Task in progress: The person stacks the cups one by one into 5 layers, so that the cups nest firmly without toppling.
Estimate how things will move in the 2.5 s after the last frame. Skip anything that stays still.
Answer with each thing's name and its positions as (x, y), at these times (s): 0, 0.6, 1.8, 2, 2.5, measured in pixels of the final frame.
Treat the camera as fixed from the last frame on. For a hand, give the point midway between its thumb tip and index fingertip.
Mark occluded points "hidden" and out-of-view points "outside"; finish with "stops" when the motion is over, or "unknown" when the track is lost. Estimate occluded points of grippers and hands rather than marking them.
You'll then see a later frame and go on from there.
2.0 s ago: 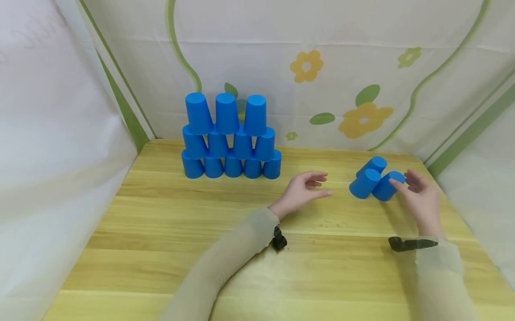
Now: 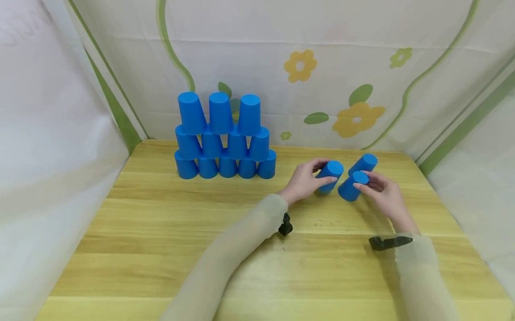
blue plastic cup: (329, 177) (300, 174) (209, 120) (192, 94) (196, 72)
left hand: (335, 170) (306, 167) (206, 108) (184, 79) (183, 53)

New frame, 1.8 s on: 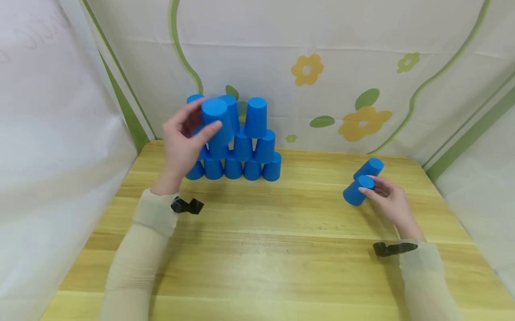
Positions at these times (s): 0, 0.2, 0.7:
blue plastic cup: (217, 122) (201, 96) (205, 75)
left hand: (214, 110) (194, 82) (193, 57)

